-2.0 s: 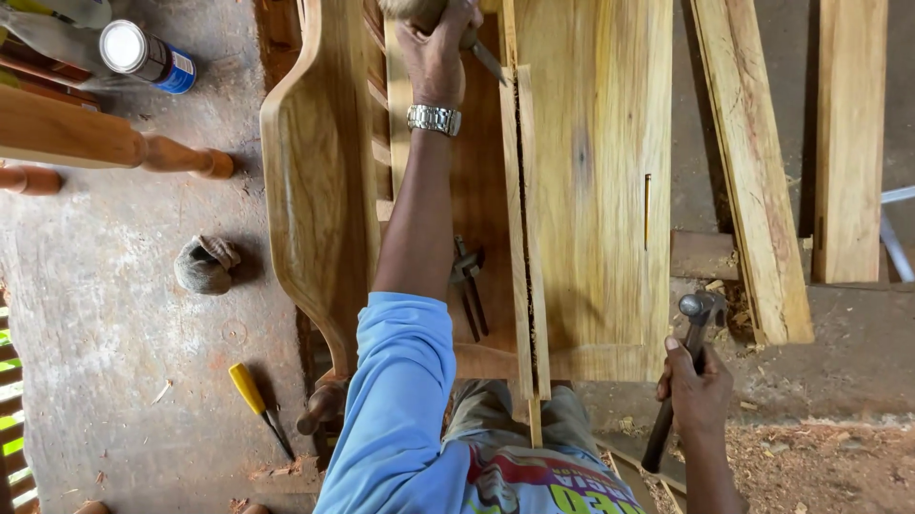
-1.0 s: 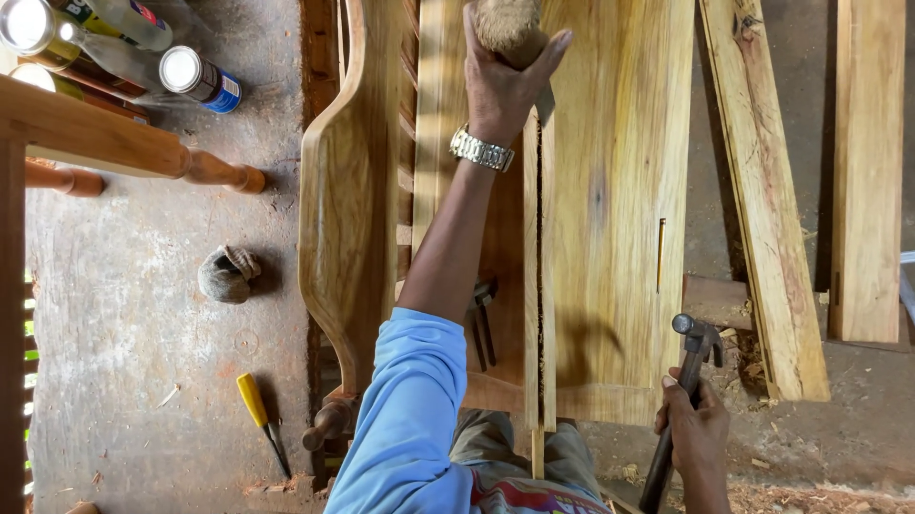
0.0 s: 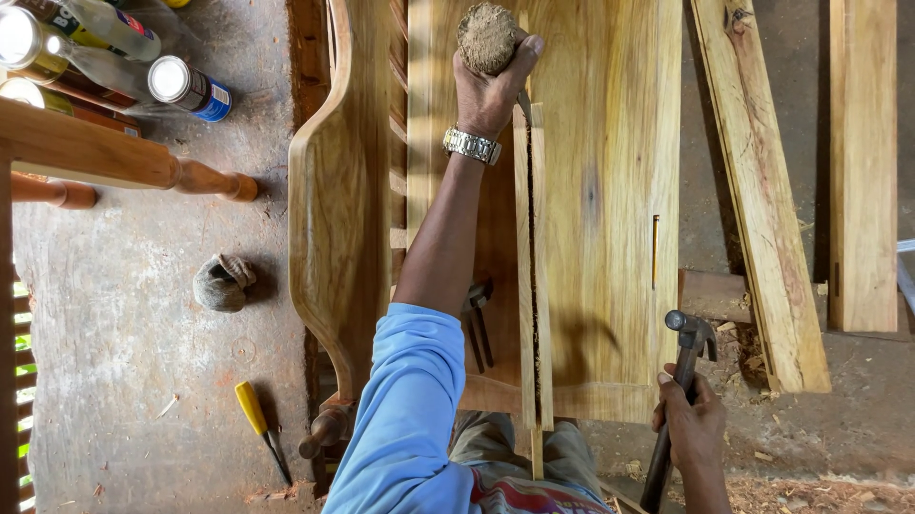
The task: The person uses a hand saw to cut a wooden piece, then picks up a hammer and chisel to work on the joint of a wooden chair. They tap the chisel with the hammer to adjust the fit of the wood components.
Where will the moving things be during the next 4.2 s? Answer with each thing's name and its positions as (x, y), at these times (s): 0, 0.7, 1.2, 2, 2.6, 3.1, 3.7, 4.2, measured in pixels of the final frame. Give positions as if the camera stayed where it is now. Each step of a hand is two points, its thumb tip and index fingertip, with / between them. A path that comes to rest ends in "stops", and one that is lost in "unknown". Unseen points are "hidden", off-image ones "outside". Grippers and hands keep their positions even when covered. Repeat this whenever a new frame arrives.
claw hammer with dark handle: (681, 385) (689, 302) (660, 79) (567, 63) (590, 62) (561, 68) (592, 85) (597, 77)
chisel with frayed wooden handle: (502, 60) (511, 51) (518, 47) (526, 50) (519, 47) (519, 54) (488, 46) (516, 61)
left hand: (537, 46)/(530, 41) (546, 43)/(536, 37) (563, 46)/(548, 29) (563, 47)/(550, 35) (558, 44)/(546, 28) (559, 48)/(544, 34) (533, 47)/(516, 32) (551, 59)/(541, 50)
right hand: (664, 380)/(666, 370) (661, 312)/(671, 300) (645, 135)/(691, 61) (577, 99)/(572, 33) (576, 94)/(565, 36) (566, 98)/(559, 38) (588, 140)/(600, 76) (589, 116)/(597, 52)

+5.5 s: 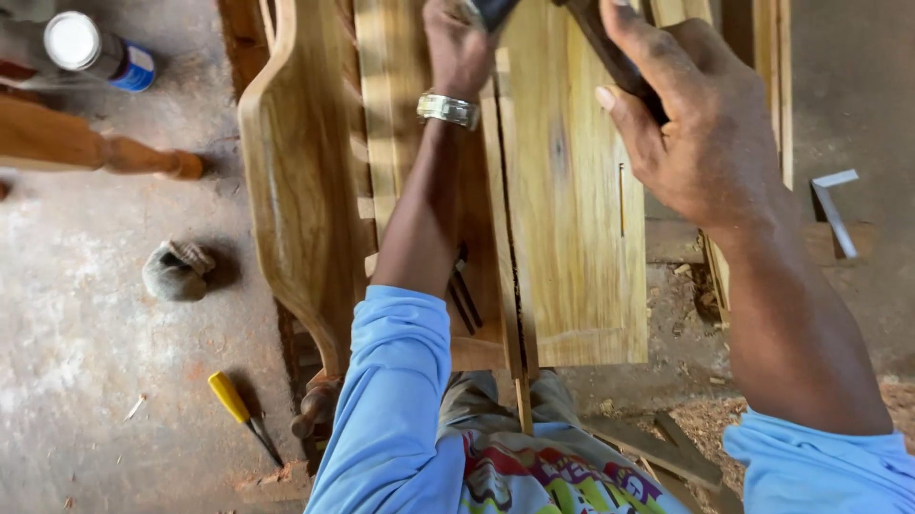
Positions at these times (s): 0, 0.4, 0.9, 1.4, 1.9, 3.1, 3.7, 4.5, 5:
claw hammer with dark handle: (608, 47) (625, 51) (639, 48) (633, 51) (558, 47) (598, 69) (632, 42) (572, 80) (597, 77)
chisel with frayed wooden handle: (465, 14) (480, 12) (482, 21) (502, 41) (502, 46) (480, 11) (507, 42) (475, 22) (490, 30)
left hand: outside (525, 10)/(498, 0) (527, 17)/(512, 8) (540, 33)/(527, 28) (541, 39)/(527, 21) (524, 23)/(505, 5) (544, 41)/(534, 30) (515, 37)/(492, 13) (534, 45)/(518, 27)
right hand: (602, 93)/(616, 18) (623, 109)/(642, 35) (640, 114)/(658, 36) (627, 105)/(643, 26) (578, 105)/(567, 23) (597, 128)/(606, 42) (611, 83)/(633, 2) (571, 131)/(573, 51) (593, 137)/(607, 63)

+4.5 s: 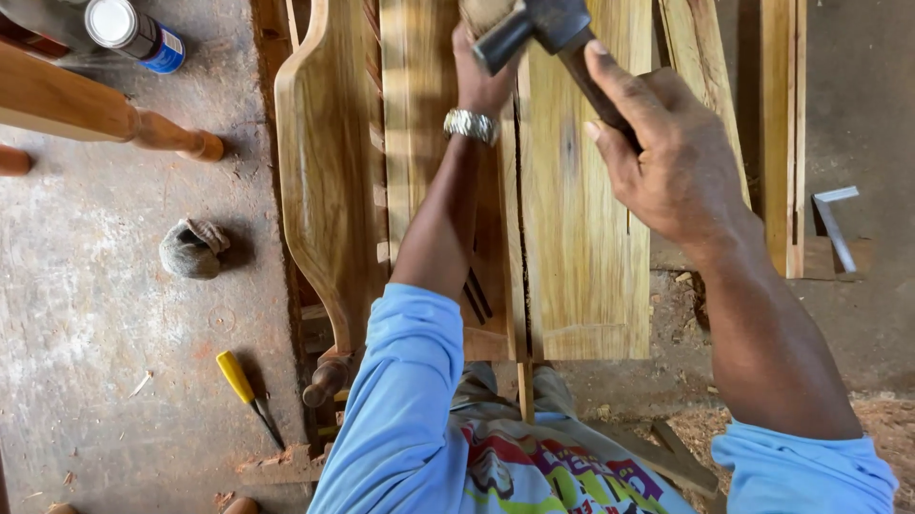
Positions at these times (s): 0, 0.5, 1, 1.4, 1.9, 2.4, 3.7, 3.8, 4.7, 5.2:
claw hammer with dark handle: (590, 83) (617, 80) (619, 78) (576, 92) (563, 98) (582, 100) (585, 121) (595, 111) (607, 123) (578, 143)
chisel with frayed wooden handle: (486, 26) (502, 34) (516, 75) (516, 89) (510, 98) (490, 52) (515, 112) (512, 110) (493, 94) (508, 141)
left hand: (526, 41)/(503, 17) (546, 50)/(530, 32) (553, 68)/(543, 58) (558, 85)/(544, 62) (539, 87)/(536, 70) (530, 67)/(510, 38) (555, 109)/(545, 82) (535, 106)/(540, 85) (540, 101)/(530, 85) (547, 142)/(534, 116)
right hand: (586, 133)/(594, 54) (610, 139)/(629, 67) (609, 133)/(634, 58) (582, 146)/(581, 65) (574, 153)/(566, 81) (588, 161)/(592, 87) (591, 179)/(592, 109) (593, 178)/(603, 108) (612, 181)/(622, 108) (585, 197)/(590, 133)

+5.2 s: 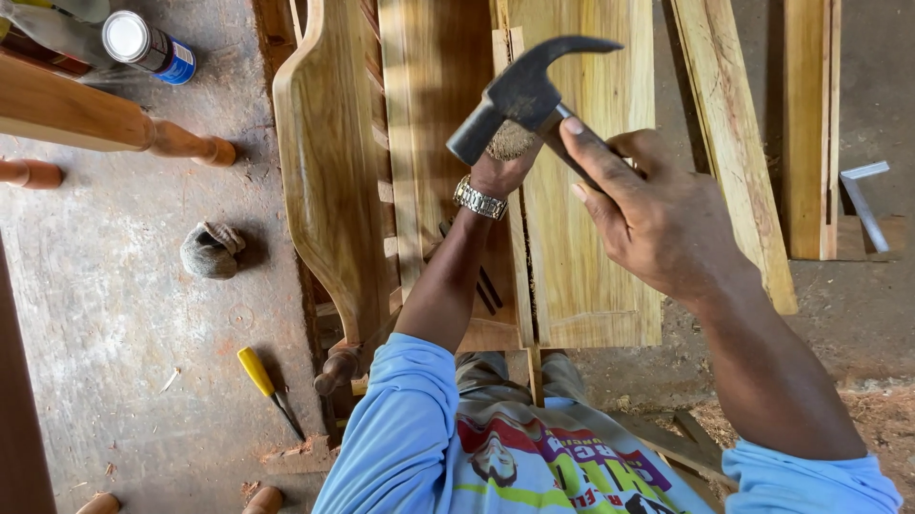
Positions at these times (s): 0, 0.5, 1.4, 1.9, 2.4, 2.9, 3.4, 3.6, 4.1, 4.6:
claw hammer with dark handle: (566, 143) (560, 145) (586, 153) (559, 167) (567, 168) (581, 169) (562, 179) (556, 171) (575, 169) (566, 177)
chisel with frayed wooden handle: (509, 143) (510, 146) (496, 119) (512, 166) (490, 111) (496, 139) (503, 163) (505, 158) (485, 137) (499, 167)
left hand: (548, 142)/(534, 117) (555, 130)/(544, 110) (541, 136)/(520, 108) (550, 149)/(543, 124) (530, 136)/(499, 107) (546, 146)/(528, 125) (550, 145)/(539, 124) (548, 141)/(536, 117) (531, 154)/(507, 117) (528, 150)/(521, 126)
right hand: (577, 195)/(576, 133) (577, 202)/(565, 142) (593, 207)/(594, 142) (572, 220)/(562, 163) (576, 218)/(570, 161) (587, 221)/(589, 162) (567, 223)/(565, 175) (569, 218)/(559, 165) (579, 219)/(580, 161) (566, 223)/(568, 165)

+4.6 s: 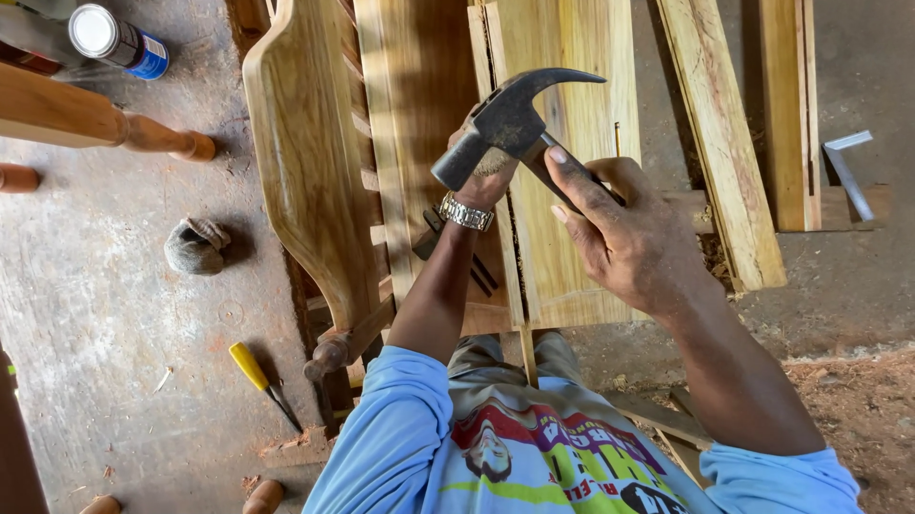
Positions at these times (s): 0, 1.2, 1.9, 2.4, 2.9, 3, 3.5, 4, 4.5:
claw hammer with dark handle: (553, 168) (605, 270) (628, 372) (623, 389) (622, 446) (628, 447) (652, 414) (677, 415) (680, 415)
chisel with frayed wooden handle: (489, 160) (462, 152) (484, 163) (427, 144) (411, 142) (419, 147) (450, 185) (474, 198) (482, 173)
left hand: (517, 142)/(509, 118) (491, 135)/(484, 117) (518, 156)/(501, 139) (471, 140)/(460, 129) (456, 141)/(447, 129) (463, 148)/(451, 132) (471, 175)/(451, 144) (509, 189)/(492, 172) (513, 166)/(487, 132)
right hand: (556, 215)/(554, 157) (588, 285)/(614, 247) (621, 393)/(638, 379) (619, 408)/(630, 400) (606, 444)/(612, 443) (612, 446)/(619, 442) (635, 414)/(645, 416) (659, 421)/(669, 422) (663, 419)/(675, 422)

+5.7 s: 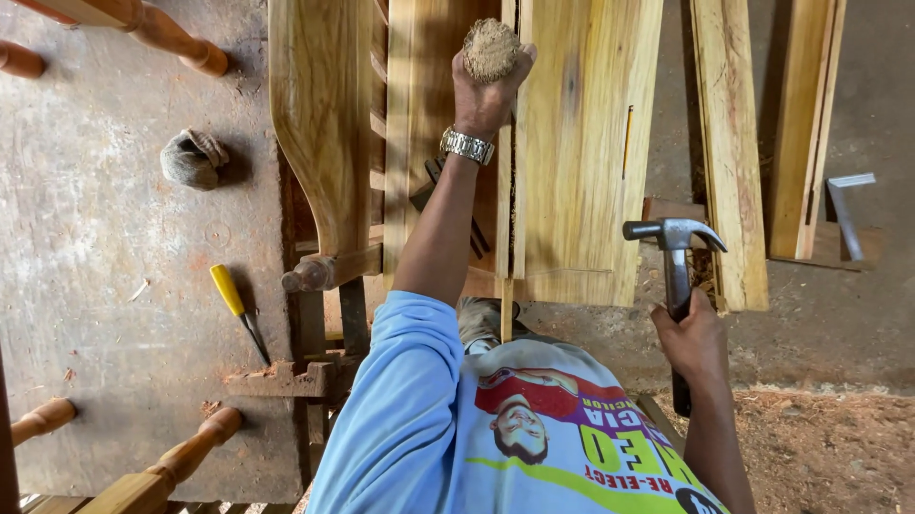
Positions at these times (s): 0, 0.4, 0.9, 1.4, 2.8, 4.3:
claw hammer with dark handle: (678, 293) (672, 208) (585, 95) (567, 87) (584, 74) (586, 70)
chisel with frayed wooden handle: (493, 60) (504, 69) (513, 77) (509, 78) (497, 30) (481, 20)
left hand: (532, 59)/(527, 51) (543, 64)/(526, 49) (547, 75)/(526, 49) (544, 72)/(535, 54) (533, 48)/(500, 20) (513, 6)/(501, 3)
right hand: (657, 311)/(672, 313) (651, 234)/(677, 227) (581, 151)/(600, 81) (574, 140)/(567, 85) (584, 129)/(600, 58) (588, 128)/(589, 46)

